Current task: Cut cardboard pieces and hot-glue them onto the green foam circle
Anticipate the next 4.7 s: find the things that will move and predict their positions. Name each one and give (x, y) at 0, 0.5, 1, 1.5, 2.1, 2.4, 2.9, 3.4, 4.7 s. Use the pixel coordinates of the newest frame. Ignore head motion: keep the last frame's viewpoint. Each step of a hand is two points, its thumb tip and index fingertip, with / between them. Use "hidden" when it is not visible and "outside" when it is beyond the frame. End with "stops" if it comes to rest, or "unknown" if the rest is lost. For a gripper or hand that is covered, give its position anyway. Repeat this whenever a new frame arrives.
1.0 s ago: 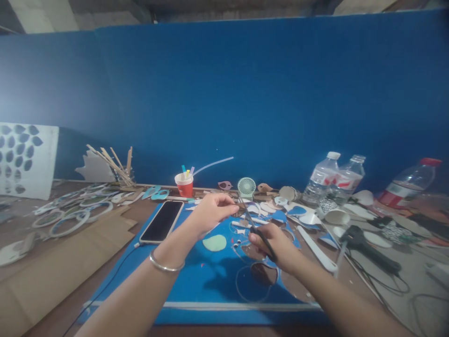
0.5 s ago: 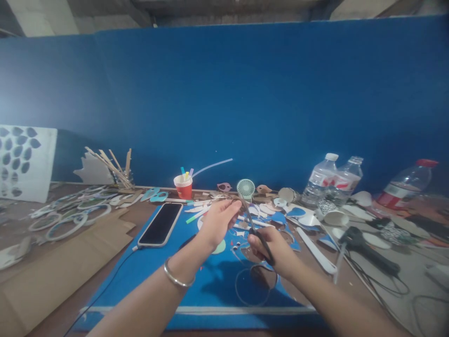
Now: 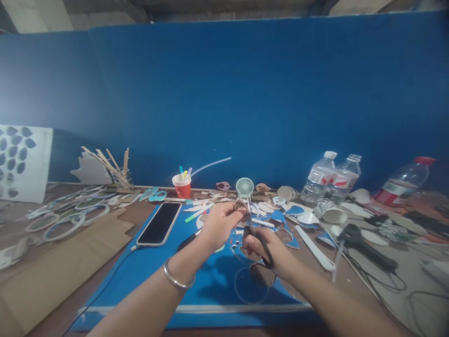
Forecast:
left hand: (244, 209)/(241, 222) (244, 209)/(243, 222) (244, 209)/(244, 221) (243, 208)/(242, 222) (246, 214)/(244, 227) (245, 213)/(242, 227) (243, 210)/(239, 223) (245, 218)/(239, 229) (241, 212)/(234, 224)
right hand: (246, 236)/(248, 249) (247, 237)/(251, 250) (246, 237)/(255, 253) (244, 238)/(256, 253) (245, 239)/(253, 253) (244, 237)/(257, 253) (243, 235)/(260, 251) (244, 235)/(247, 241) (244, 233)/(260, 249)

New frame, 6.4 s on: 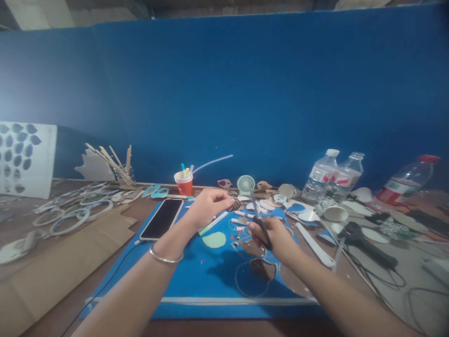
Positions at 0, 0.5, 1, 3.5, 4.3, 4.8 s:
black-handled scissors: (257, 219) (272, 212) (272, 217) (288, 237) stops
dark striped cardboard piece: (235, 204) (248, 223) (236, 236) (231, 269) stops
black hot glue gun: (363, 242) (363, 242) (363, 242) (341, 214) (279, 213) (285, 208)
left hand: (233, 200)/(229, 210) (247, 220)/(247, 226) (237, 231)/(232, 237) (221, 255)/(226, 260) (241, 232)/(240, 232) (237, 213)/(235, 217)
right hand: (245, 222)/(258, 242) (253, 222)/(256, 224) (255, 228)/(256, 210) (334, 224)/(336, 227) (273, 222)/(271, 227) (275, 224)/(275, 232)

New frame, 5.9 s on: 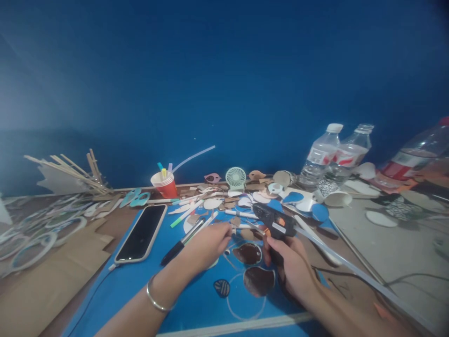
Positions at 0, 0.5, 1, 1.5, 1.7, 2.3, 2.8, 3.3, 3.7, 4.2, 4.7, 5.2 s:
black hot glue gun: (275, 223) (270, 228) (257, 242) stops
tiny dark eye piece: hidden (226, 229) (225, 227) (225, 226) (225, 226) (225, 225) (217, 221) (216, 223) (207, 248) (212, 255) (213, 250) hidden
left hand: (230, 237)/(231, 239) (225, 230)/(226, 232) (224, 229)/(225, 225) (225, 229)/(226, 226) (225, 229)/(226, 226) (224, 228)/(226, 225) (216, 222)/(219, 223) (213, 224)/(216, 227) (206, 246)/(204, 249) (212, 255)/(210, 253) (215, 248)/(211, 253) (213, 250)/(211, 252)
right hand: (266, 235)/(265, 242) (264, 237)/(262, 245) (255, 254)/(262, 268) (254, 255)/(258, 265) (256, 256)/(260, 267) (255, 256)/(259, 266) (255, 252)/(262, 269) (254, 251)/(254, 259) (253, 251)/(254, 259) (254, 251)/(261, 268) (254, 252)/(258, 267) (254, 251)/(263, 272)

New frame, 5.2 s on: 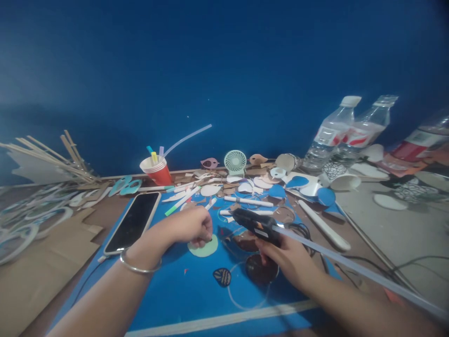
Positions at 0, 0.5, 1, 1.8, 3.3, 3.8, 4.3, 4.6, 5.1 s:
black hot glue gun: (259, 227) (259, 227) (259, 227) (258, 227) (265, 226) (264, 227) (263, 222) (265, 219) (269, 214)
green foam circle: (204, 246) (204, 246) (204, 246) (204, 246) (232, 259) (230, 260) (242, 278) (245, 277) (239, 256)
left hand: (211, 239)/(208, 241) (213, 237)/(210, 240) (213, 236)/(211, 239) (215, 236)/(211, 238) (239, 245)/(234, 240) (238, 246)/(232, 241) (244, 263)/(243, 264) (242, 260)/(239, 263) (218, 233)/(226, 234)
right hand: (256, 239)/(266, 260) (256, 240)/(258, 254) (255, 239)/(268, 264) (255, 240)/(267, 263) (246, 251)/(253, 253) (246, 258)/(251, 255) (251, 252)/(246, 250) (251, 251)/(256, 252) (258, 239)/(262, 238)

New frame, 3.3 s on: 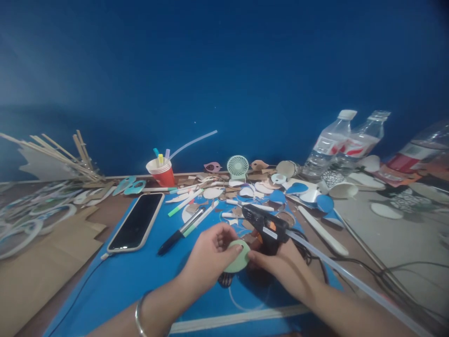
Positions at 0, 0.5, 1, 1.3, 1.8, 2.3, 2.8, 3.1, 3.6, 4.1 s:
black hot glue gun: (267, 227) (266, 229) (265, 223) (267, 221) (270, 218) (265, 224) (263, 228) (261, 229) (264, 223) (268, 221)
green foam circle: (236, 256) (236, 256) (248, 268) (251, 266) (244, 253) (244, 249) (246, 254) (243, 258) stops
left hand: (241, 246)/(237, 241) (240, 247)/(235, 241) (247, 260)/(246, 262) (245, 258)/(243, 261) (221, 234)/(228, 236) (228, 241)/(232, 244) (229, 241)/(232, 242) (225, 241)/(230, 244) (224, 241)/(228, 241) (226, 237)/(230, 242)
right hand: (248, 251)/(254, 254) (248, 258)/(253, 255) (253, 251)/(248, 250) (254, 251)/(258, 252) (259, 241)/(263, 240) (261, 236)/(261, 225) (265, 245)/(261, 229) (262, 247)/(259, 231) (261, 238)/(259, 230) (260, 236)/(262, 243)

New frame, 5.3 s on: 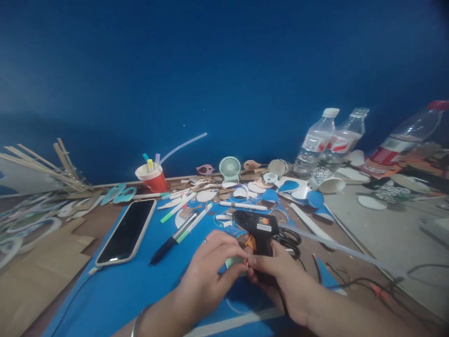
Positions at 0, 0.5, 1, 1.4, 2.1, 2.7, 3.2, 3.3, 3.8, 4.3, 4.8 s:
black hot glue gun: (259, 227) (267, 223) (258, 236) (257, 237) (258, 238) (257, 238) (257, 239) (257, 240) (269, 223) (268, 226) (267, 227)
tiny red cardboard piece: (246, 263) (211, 227) (215, 230) (217, 231) (218, 230) (218, 229) (217, 230) (218, 230) (233, 245) (243, 257) (241, 256)
left hand: (243, 265)/(248, 260) (210, 231)/(211, 227) (214, 232)/(215, 228) (214, 234)/(216, 230) (214, 234)/(215, 230) (214, 234)/(215, 230) (214, 233)/(217, 228) (214, 232)/(217, 228) (230, 247)/(233, 244) (240, 260)/(243, 256) (237, 257)/(241, 255)
right hand: (245, 259)/(248, 250) (260, 235)/(252, 243) (256, 248)/(252, 265) (254, 250)/(253, 270) (253, 250)/(256, 270) (253, 251)/(252, 268) (252, 253)/(251, 266) (252, 253)/(250, 266) (247, 248)/(252, 236) (246, 255)/(249, 243) (245, 259)/(248, 243)

